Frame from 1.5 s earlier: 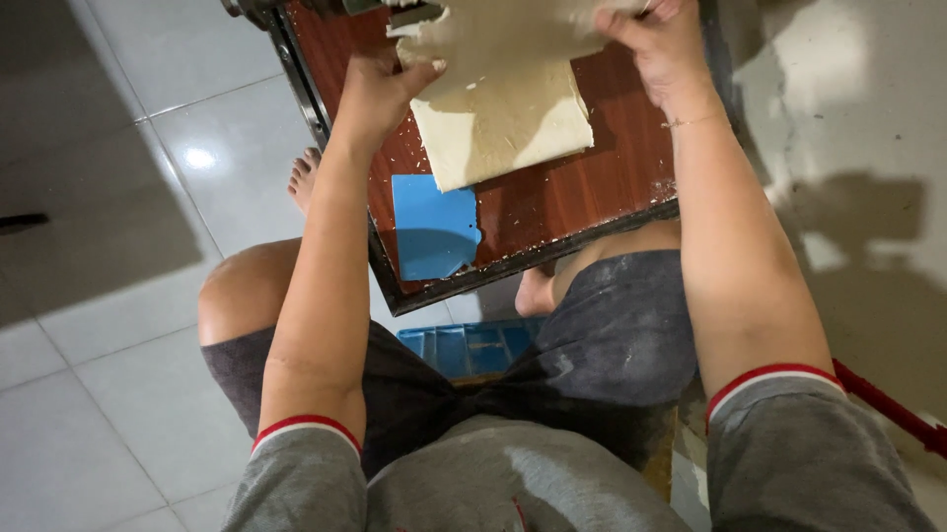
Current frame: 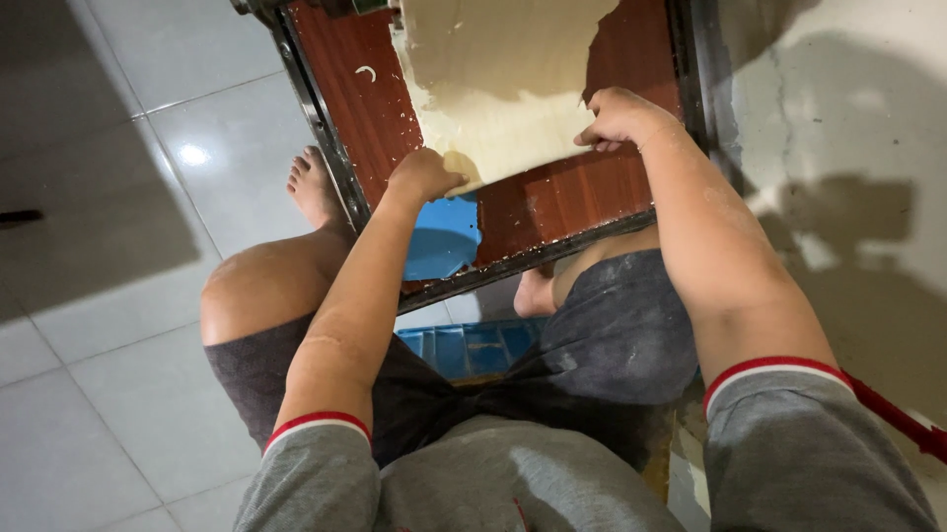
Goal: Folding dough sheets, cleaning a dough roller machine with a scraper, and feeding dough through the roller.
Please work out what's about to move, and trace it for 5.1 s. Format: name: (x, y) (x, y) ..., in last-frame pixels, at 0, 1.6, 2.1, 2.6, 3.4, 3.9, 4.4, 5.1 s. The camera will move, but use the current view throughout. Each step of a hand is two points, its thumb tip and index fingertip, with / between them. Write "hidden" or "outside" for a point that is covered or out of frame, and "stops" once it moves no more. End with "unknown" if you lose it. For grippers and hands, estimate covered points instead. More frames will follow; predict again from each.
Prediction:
left hand: (465, 179)/(442, 195) (451, 60)/(434, 66) (459, 117)/(421, 136) (458, 164)/(442, 173) (433, 147)/(405, 137) (446, 53)/(422, 13) (453, 46)/(455, 36) (460, 97)/(436, 105)

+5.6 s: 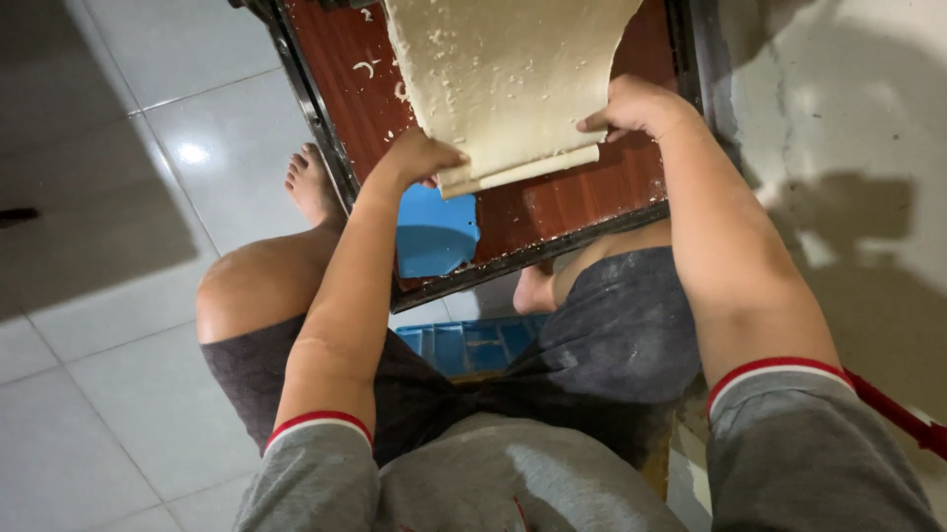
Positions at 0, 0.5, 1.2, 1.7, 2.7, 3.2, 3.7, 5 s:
pale dough sheet: (506, 89) (499, 91) (501, 86) (504, 77) (495, 94) (528, 171) (536, 123) hidden
left hand: (463, 161)/(452, 172) (466, 174)/(434, 175) (452, 25)/outside (455, 46)/(454, 34) (444, 114)/(409, 118) (455, 88)/(431, 102) (478, 101)/(448, 119) unknown

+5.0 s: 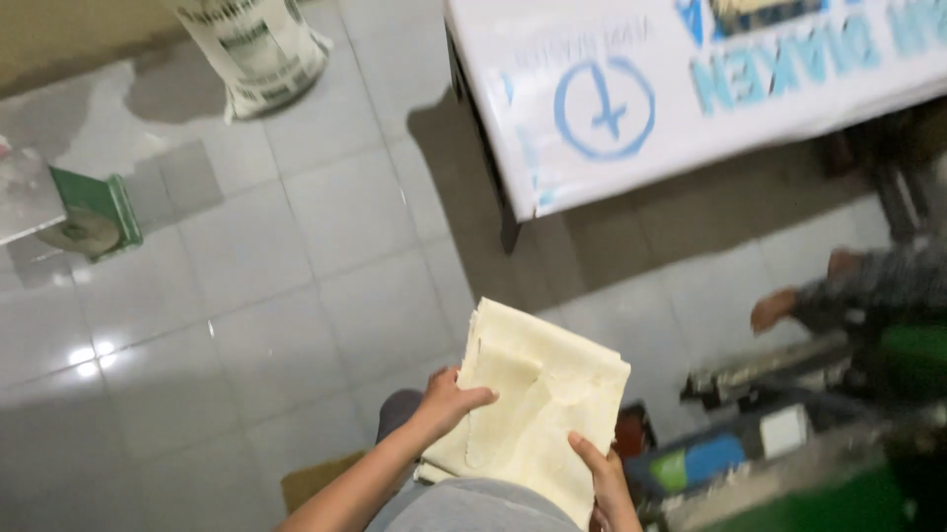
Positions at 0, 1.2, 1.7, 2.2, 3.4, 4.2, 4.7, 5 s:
pale dough sheet: (536, 409) outside outside outside outside hidden hidden hidden
left hand: (494, 395)/(486, 381) outside outside outside/(671, 5) (611, 494)/(605, 498) (618, 531)/(621, 529) (568, 508)/(579, 497) (570, 489)/(578, 473)
right hand: (575, 437)/(574, 424) outside outside outside (585, 196)/(581, 181) (384, 359)/(375, 345) outside outside

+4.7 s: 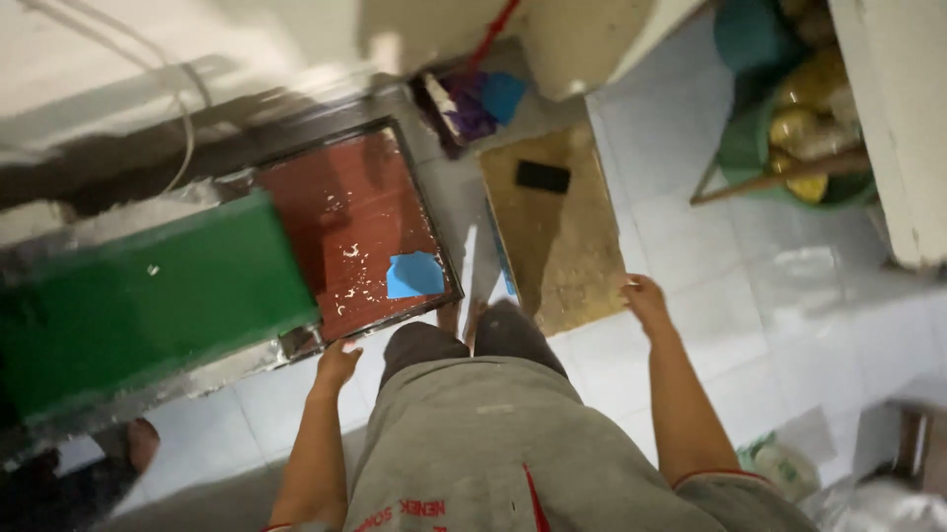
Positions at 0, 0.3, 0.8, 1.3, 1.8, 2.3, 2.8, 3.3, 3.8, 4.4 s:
blue plastic scraper: (416, 275) (416, 275) (416, 275) (410, 262) (397, 254) (325, 158) (348, 250) (320, 309) (345, 236) (356, 219)
bunch of dough scraps: (351, 273) (351, 273) (351, 273) (351, 273) (351, 273) (351, 273) (348, 276) (359, 277) (371, 262) (384, 258)
left hand: (364, 344)/(351, 339) (361, 357)/(351, 358) (422, 318)/(419, 322) (412, 279)/(387, 285) (391, 271)/(379, 276) (390, 277)/(369, 314) (371, 260)/(350, 289) (392, 254)/(370, 296) (406, 254)/(379, 288) (403, 254)/(378, 285)
right hand: (619, 282)/(626, 275) (551, 238)/(550, 239) (460, 214)/(457, 212) (410, 243)/(414, 232) (398, 252)/(397, 246) (345, 159)/(339, 155) (364, 239)/(352, 243) (345, 270)/(345, 275) (356, 224)/(356, 231) (374, 207)/(372, 203)

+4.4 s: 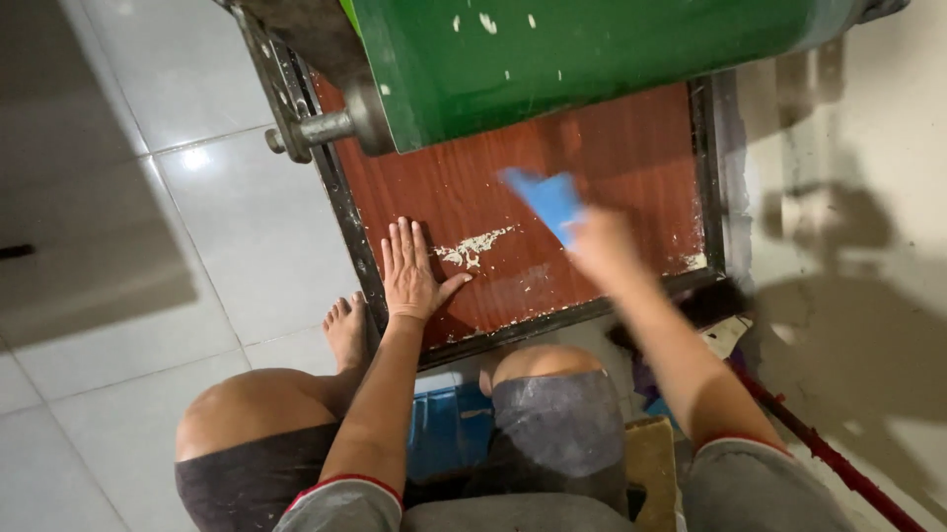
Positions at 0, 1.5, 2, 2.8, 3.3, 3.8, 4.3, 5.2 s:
blue plastic scraper: (547, 201) (547, 237) (513, 252) (453, 303) (462, 290) (462, 288) (547, 278) (590, 218)
bunch of dough scraps: (469, 248) (536, 239) (502, 259) (446, 311) (449, 295) (449, 294) (531, 280) (570, 210)
left hand: (471, 281)/(413, 223) (510, 232)/(495, 205) (507, 275)/(459, 226) (388, 242)/(352, 222) (426, 260)/(412, 248) (433, 276)/(401, 250) (447, 260)/(431, 251) (433, 255)/(426, 254)
right hand: (565, 237)/(571, 232) (546, 250)/(564, 237) (513, 271)/(524, 254) (547, 260)/(548, 251) (582, 243)/(581, 229) (496, 286)/(499, 274) (569, 282)/(575, 263) (618, 235)/(626, 223)

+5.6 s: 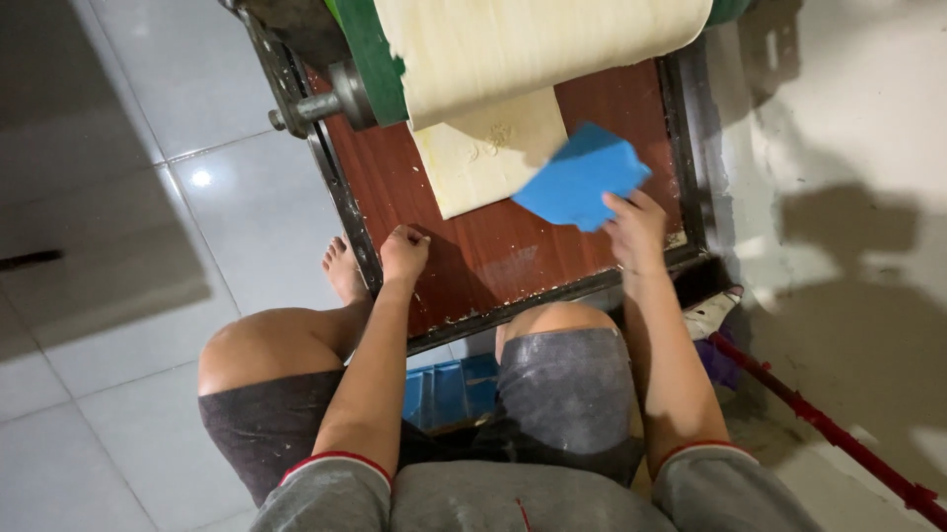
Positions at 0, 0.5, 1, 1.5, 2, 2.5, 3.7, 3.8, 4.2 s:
blue plastic scraper: (583, 179) (619, 224) stops
long pale dough sheet: (518, 81) (518, 81) (520, 81) (502, 56) (486, 51) (483, 64) (524, 63) stops
left hand: (426, 240)/(419, 241) (421, 223)/(411, 221) (446, 149)/(431, 126) (437, 153)/(418, 159) (436, 175)/(424, 172) (429, 198)/(427, 183) (461, 141)/(453, 115) (459, 140)/(454, 118) (459, 147)/(436, 167)
right hand: (602, 191)/(621, 187) (649, 200)/(679, 179) (617, 88)/(631, 70) (583, 118)/(611, 127) (567, 144)/(580, 142) (561, 178)/(575, 165) (623, 83)/(635, 72) (622, 85)/(632, 72) (584, 122)/(590, 110)

